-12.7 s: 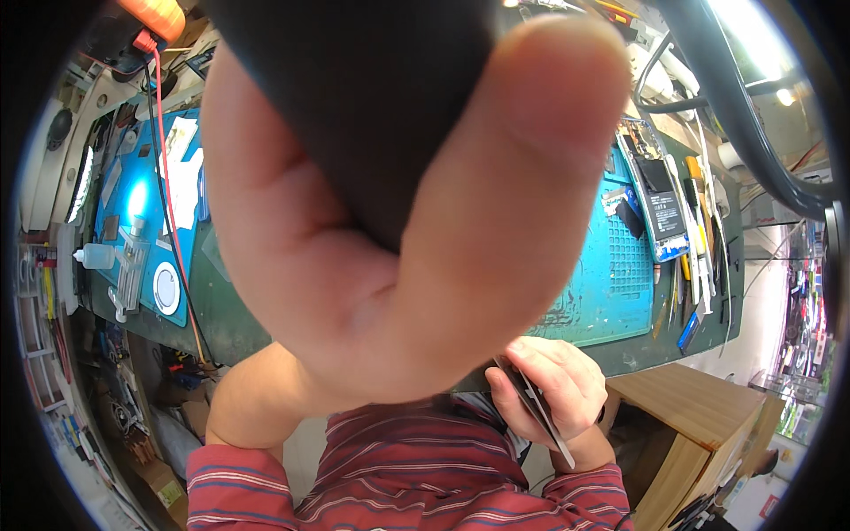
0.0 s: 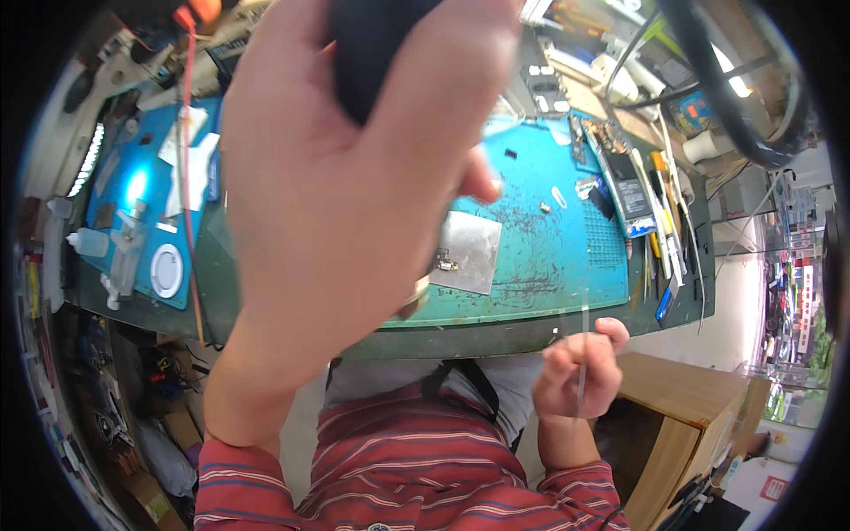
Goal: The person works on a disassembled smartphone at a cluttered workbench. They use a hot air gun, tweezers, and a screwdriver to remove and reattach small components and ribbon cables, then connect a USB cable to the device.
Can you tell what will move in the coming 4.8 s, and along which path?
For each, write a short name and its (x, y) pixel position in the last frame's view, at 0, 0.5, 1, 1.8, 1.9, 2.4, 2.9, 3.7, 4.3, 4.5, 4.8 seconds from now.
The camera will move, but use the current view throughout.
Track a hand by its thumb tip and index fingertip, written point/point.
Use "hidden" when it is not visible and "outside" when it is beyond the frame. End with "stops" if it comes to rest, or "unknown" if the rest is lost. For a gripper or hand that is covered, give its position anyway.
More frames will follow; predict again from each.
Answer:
metal tweezers: (583, 365) (615, 304) (619, 309) (691, 267) (680, 216) hidden hidden hidden hidden hidden hidden
opened smartphone: (620, 179) (620, 179) (620, 179) (620, 179) (620, 179) (620, 179) (614, 166) (609, 284) (567, 281) (538, 275) (535, 270)
right hand: (538, 348)/(566, 339) (608, 271)/(627, 266) (607, 289)/(635, 280) (683, 266)/(693, 243) (675, 233)/(672, 206) (695, 290)/(689, 283) (597, 206)/(640, 160) (610, 338)/(647, 253) (583, 320)/(598, 236) (560, 315)/(571, 226) (577, 322)/(611, 245)

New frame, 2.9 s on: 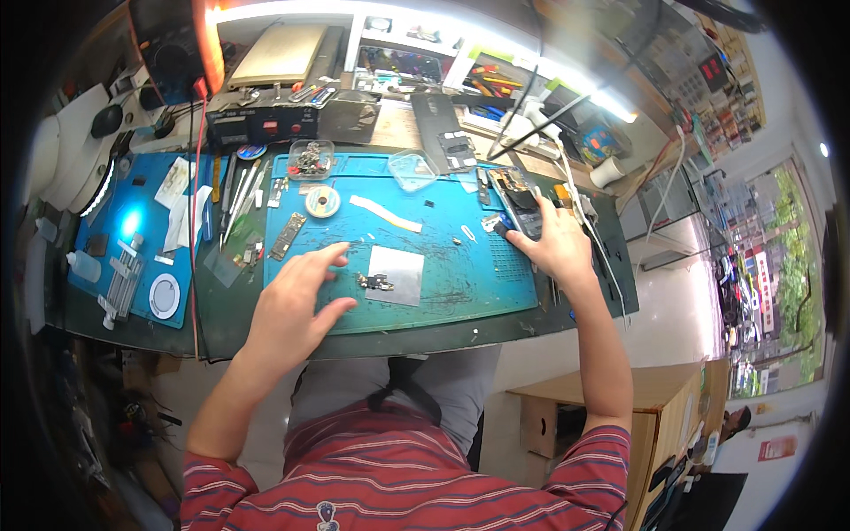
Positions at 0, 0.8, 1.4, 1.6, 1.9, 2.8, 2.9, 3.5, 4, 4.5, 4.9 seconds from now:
opened smartphone: (518, 203) (514, 293) (479, 295) (455, 293) stops
small charging port circuit board: (376, 283) (376, 283) (376, 283) (376, 283) (376, 283) (303, 269) (302, 269) (300, 266) (353, 244) (378, 244) (378, 244)
square metal plate: (394, 275) (394, 275) (394, 275) (394, 275) (394, 275) (394, 275) (394, 275) (394, 275) (394, 275) (330, 276) (327, 280)
left hand: (348, 308)/(343, 245) (357, 295)/(405, 227) (328, 294)/(370, 225) (298, 296)/(332, 229) (281, 306)/(290, 249) (288, 293)/(294, 263) (289, 297)/(287, 263) (297, 284)/(283, 235) (332, 260)/(324, 211) (306, 302)/(297, 248) (300, 284)/(285, 247)
right hand: (507, 238)/(543, 194) (528, 338)/(545, 265) (503, 328)/(501, 259) (482, 326)/(478, 254) (496, 328)/(513, 264) (480, 330)/(487, 262) (477, 333)/(487, 262) (479, 334)/(503, 263) (486, 324)/(508, 264) (493, 319)/(516, 267) (491, 312)/(513, 265)

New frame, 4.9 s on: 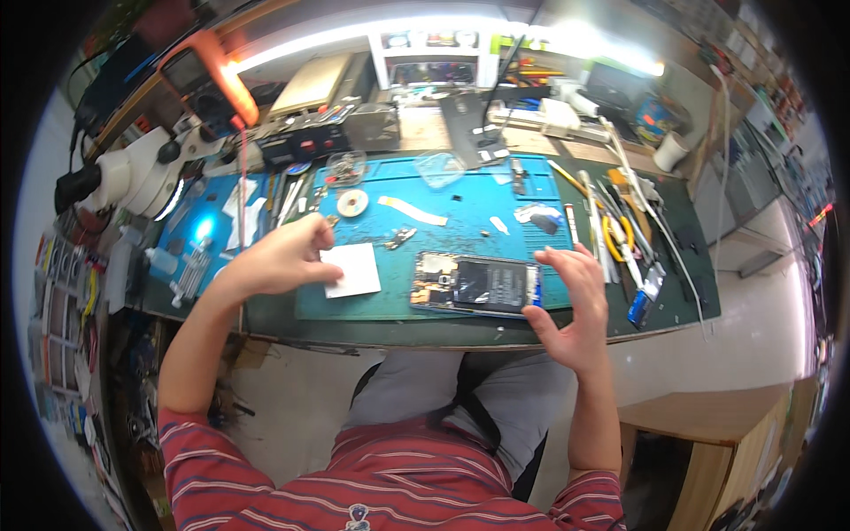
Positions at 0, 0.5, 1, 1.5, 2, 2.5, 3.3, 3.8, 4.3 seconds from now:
opened smartphone: (475, 284) (475, 284) (475, 284) (475, 284) (424, 286) stops
square metal plate: (351, 269) (481, 316) (685, 206) (639, 194) hidden hidden hidden hidden hidden
tiny round metal component: (485, 234) (485, 234) (485, 234) (485, 234) (487, 229) (490, 220) (494, 206) stops
left hand: (337, 276)/(327, 245) (450, 291)/(457, 268) (380, 180)/(387, 159) (456, 327)/(473, 243) (407, 327)/(410, 242) (394, 236)/(388, 226) (391, 252)/(393, 236) (392, 247)/(390, 235) (393, 243)/(392, 235)
right hand: (522, 308)/(544, 255) (518, 287)/(509, 270) (700, 214)/(696, 214) (651, 195)/(650, 187) (498, 231)/(496, 224) (451, 194)/(449, 186) (506, 190)/(508, 185) (488, 192)/(494, 190) (459, 222)/(466, 211)

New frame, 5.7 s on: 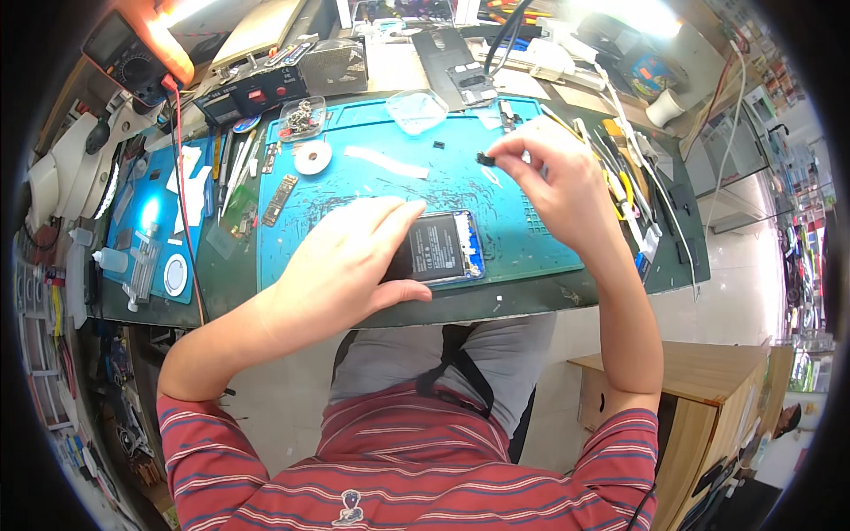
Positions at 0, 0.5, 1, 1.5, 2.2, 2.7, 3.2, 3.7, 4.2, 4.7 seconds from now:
opened smartphone: (417, 251) (411, 251) (406, 252) (401, 263) stops
small charging port circuit board: (490, 159) (511, 231) (501, 224) (452, 446) (437, 131) (368, 139) (376, 147) (381, 156) (387, 156) (385, 168)
small black rubber cap: (438, 143) (438, 143) (438, 143) (438, 143) hidden hidden hidden (429, 149) (406, 167) (396, 173)
left hand: (416, 279)/(420, 202) (411, 287)/(410, 202) (425, 273)/(397, 197) (366, 162)/(346, 123) (388, 183)/(397, 151) (360, 150)/(375, 133) (368, 152)/(383, 144) (375, 166)/(389, 156) (385, 173)/(395, 163) (391, 183)/(397, 177)
right hand: (500, 160)/(497, 150) (526, 227)/(522, 220) (503, 232)/(514, 224) (459, 459)/(431, 426) (459, 125)/(451, 130) (417, 128)/(418, 137) (443, 153)/(452, 150) (428, 144)/(423, 138) (411, 154)/(402, 148) (399, 168)/(395, 166)

